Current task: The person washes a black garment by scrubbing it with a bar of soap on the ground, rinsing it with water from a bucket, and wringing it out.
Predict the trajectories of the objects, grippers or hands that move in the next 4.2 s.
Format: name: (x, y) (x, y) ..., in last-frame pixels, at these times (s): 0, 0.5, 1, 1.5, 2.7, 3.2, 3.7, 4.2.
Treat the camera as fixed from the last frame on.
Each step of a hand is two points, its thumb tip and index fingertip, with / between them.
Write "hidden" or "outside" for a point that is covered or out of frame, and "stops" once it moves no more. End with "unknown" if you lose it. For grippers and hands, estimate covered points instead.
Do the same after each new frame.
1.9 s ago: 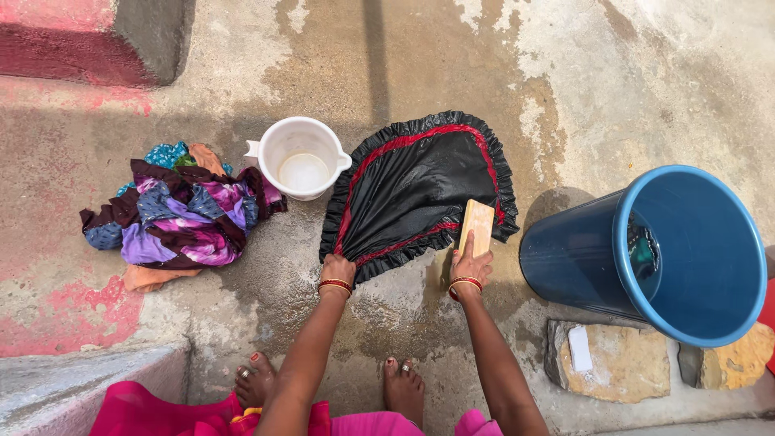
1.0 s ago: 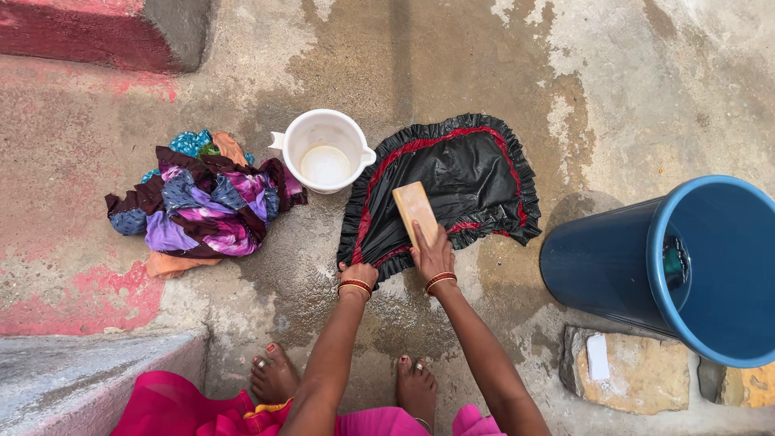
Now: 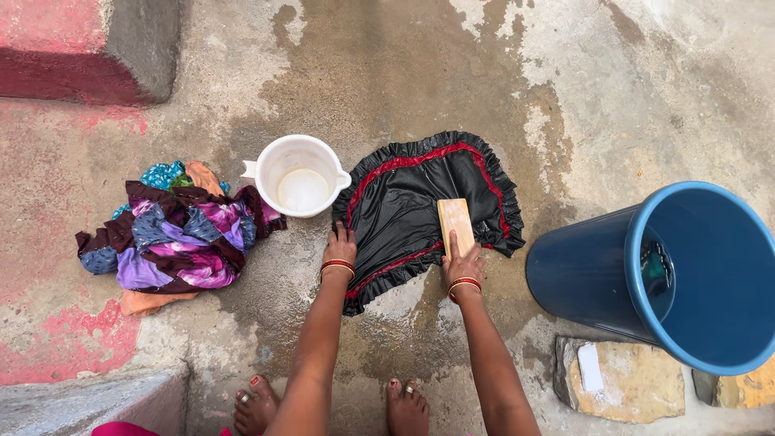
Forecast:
black garment with red trim: (421, 208) (439, 204) (429, 213) (441, 206) (425, 222) (435, 226) (429, 235) (426, 238)
tan rectangular scrubbing bar: (455, 228) (413, 224) (465, 223) (394, 226) (451, 239) (406, 233) (371, 259) (489, 251)
left hand: (349, 241)/(349, 227) (354, 278)/(348, 273) (351, 285)/(349, 283) (354, 285)/(353, 285) (350, 273)/(345, 274) (342, 299)/(336, 284) (351, 307)/(343, 291) (360, 262)/(345, 245)
right hand: (444, 259)/(453, 231) (404, 260)/(410, 231) (451, 247)/(462, 225) (407, 260)/(396, 233) (441, 269)/(449, 243) (411, 268)/(406, 240) (387, 292)/(381, 264) (474, 276)/(487, 252)

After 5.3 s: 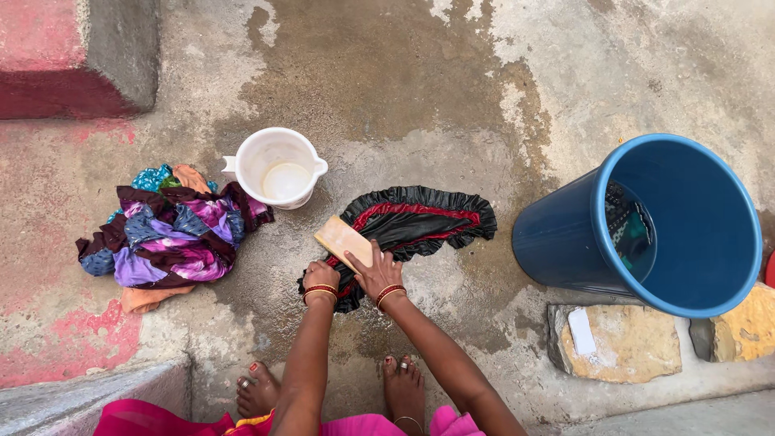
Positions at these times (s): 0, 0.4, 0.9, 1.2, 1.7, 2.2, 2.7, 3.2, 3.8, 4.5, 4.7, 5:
black garment with red trim: (394, 230) (393, 234) (387, 235) (391, 235) (400, 239) (367, 233) (360, 241) (355, 243) (360, 243) (353, 248) (360, 259) (372, 257)
tan rectangular scrubbing bar: (344, 243) (455, 218) (399, 210) (454, 212) (455, 213) (334, 228) (458, 224) (382, 222) (484, 246) stops
left hand: (327, 273)/(319, 272) (324, 268)/(321, 267) (322, 268)/(321, 265) (328, 243)/(317, 230) (383, 252)/(392, 230) (342, 269)/(315, 256) (341, 275)/(311, 255) (340, 276)/(313, 263) (342, 276)/(311, 258) (337, 269)/(313, 242) (323, 255)/(319, 247) (323, 230)/(318, 221)
right hand: (359, 276)/(345, 251) (440, 240)/(452, 219) (402, 243)/(399, 216) (441, 242)/(451, 217) (442, 247)/(450, 220) (347, 265)/(333, 240) (441, 244)/(455, 223) (386, 256)/(383, 228) (420, 211)/(436, 186) (387, 281)/(393, 253) (407, 252)/(407, 242) (456, 222)/(467, 191)

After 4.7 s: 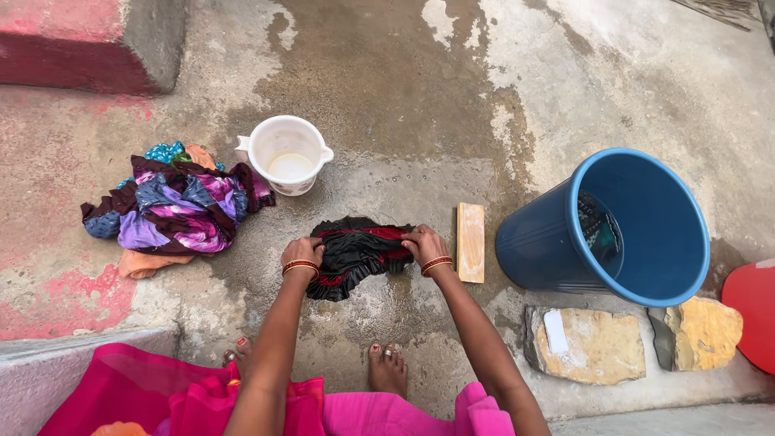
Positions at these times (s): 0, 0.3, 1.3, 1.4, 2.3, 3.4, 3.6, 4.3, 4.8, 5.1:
black garment with red trim: (358, 252) (372, 238) (388, 73) (375, 116) (393, 176) (388, 239) (393, 238) (358, 235) (363, 187) (362, 156)
left hand: (323, 248)/(319, 241) (328, 214)/(323, 206) outside (338, 80)/outside (363, 215)/(323, 131) (387, 238)/(388, 220) (388, 238)/(394, 219) (362, 183)/(385, 200) (376, 141)/(386, 144) (375, 123)/(381, 124)
right hand: (403, 244)/(403, 236) (448, 205)/(458, 177) (609, 18)/outside (407, 92)/(461, 29) (426, 148)/(427, 140) (412, 255)/(388, 204) (403, 247)/(406, 221) (368, 274)/(366, 232) (395, 231)/(328, 196) (369, 170)/(379, 150)

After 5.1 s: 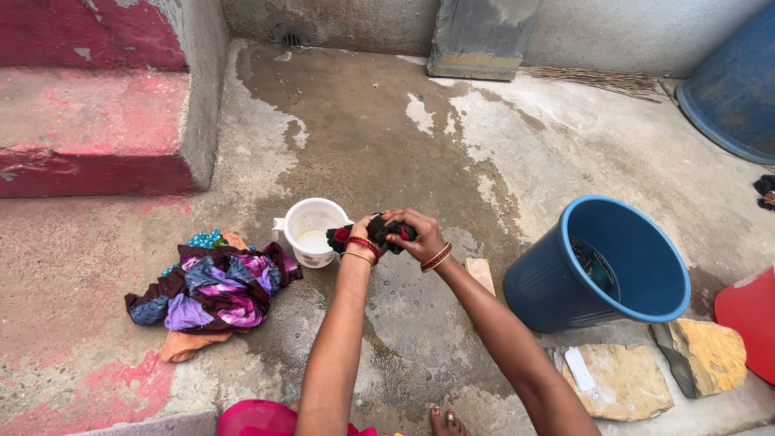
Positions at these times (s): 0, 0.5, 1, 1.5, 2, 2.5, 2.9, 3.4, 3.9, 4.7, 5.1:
black garment with red trim: (375, 235) (381, 225) (401, 222) (418, 233) (406, 255) (420, 276) (419, 279) (409, 293) (421, 296) (420, 260) (432, 271)
left hand: (379, 212)/(384, 213) (411, 220)/(412, 215) (431, 237)/(435, 235) (447, 251)/(450, 252) (401, 227)/(404, 229) (415, 254)/(415, 256) (433, 268)/(404, 259) (419, 278)/(417, 259) (430, 265)/(442, 266) (402, 244)/(401, 228) (418, 241)/(431, 243)
right hand: (387, 238)/(393, 223) (434, 211)/(425, 212) (428, 244)/(436, 255) (437, 250)/(434, 277) (371, 297)/(347, 299) (434, 226)/(416, 222) (408, 247)/(412, 216) (393, 249)/(398, 219) (426, 245)/(402, 259) (433, 238)/(407, 219) (429, 209)/(421, 204)

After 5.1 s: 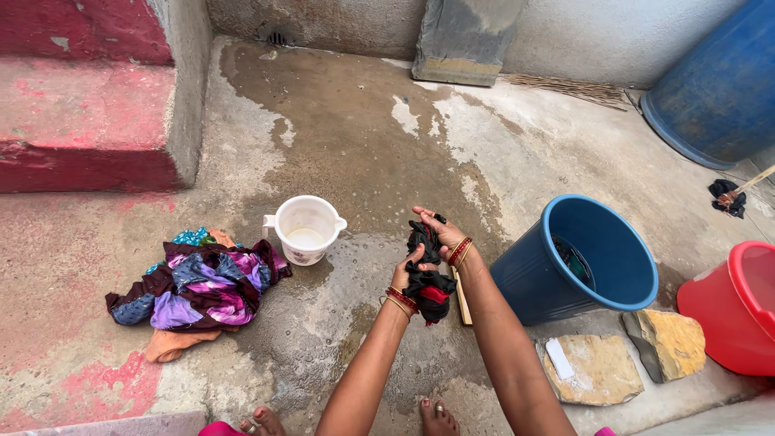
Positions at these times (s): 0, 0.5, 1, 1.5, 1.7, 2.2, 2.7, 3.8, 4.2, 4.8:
black garment with red trim: (427, 272) (429, 290) (423, 293) (418, 338) (417, 345) (416, 342) (371, 274) (375, 239) (381, 243) (442, 268)
left hand: (414, 243)/(427, 245) (439, 272)/(386, 260) (425, 281)/(388, 240) (430, 294)/(391, 258) (434, 301)/(413, 283) (432, 302)/(413, 302) (368, 254)/(374, 257) (373, 236)/(382, 227) (409, 255)/(406, 243) (441, 294)/(443, 277)
right hand: (424, 212)/(415, 207) (408, 238)/(409, 244) (403, 241)/(408, 240) (419, 272)/(422, 264) (420, 281)/(422, 270) (412, 282)/(414, 266) (394, 288)/(374, 261) (435, 231)/(435, 214) (416, 238)/(407, 236) (427, 252)/(420, 255)

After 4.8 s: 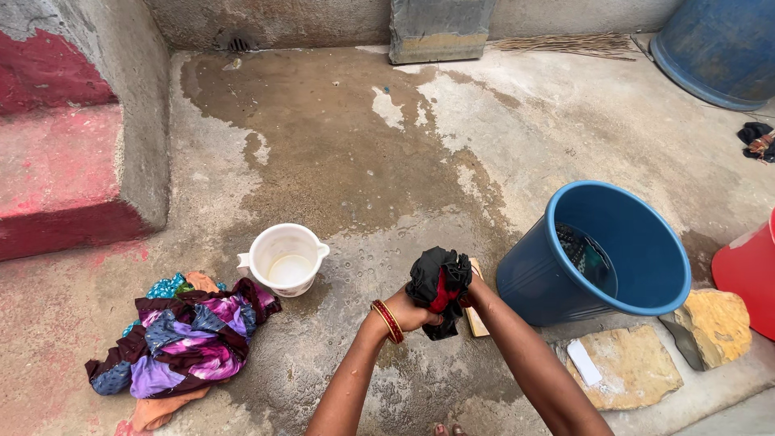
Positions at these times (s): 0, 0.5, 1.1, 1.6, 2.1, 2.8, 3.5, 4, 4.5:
black garment with red trim: (440, 286) (378, 268) (343, 292) (354, 313) (384, 265) (376, 276) (419, 198) (367, 278) (367, 286)
left hand: (439, 322)/(440, 299) (389, 277)/(375, 261) (350, 297)/(331, 286) (359, 312)/(340, 314) (371, 226)/(349, 218) (406, 318)/(296, 283) (334, 413)/(294, 375) (323, 367)/(295, 349) (322, 375)/(288, 341)
right hand: (423, 268)/(416, 269) (412, 299)/(420, 266) (392, 400)/(366, 377) (388, 263)/(387, 237) (380, 309)/(387, 274) (394, 338)/(395, 295) (395, 270)/(391, 245) (387, 343)/(388, 323) (366, 344)/(390, 313)

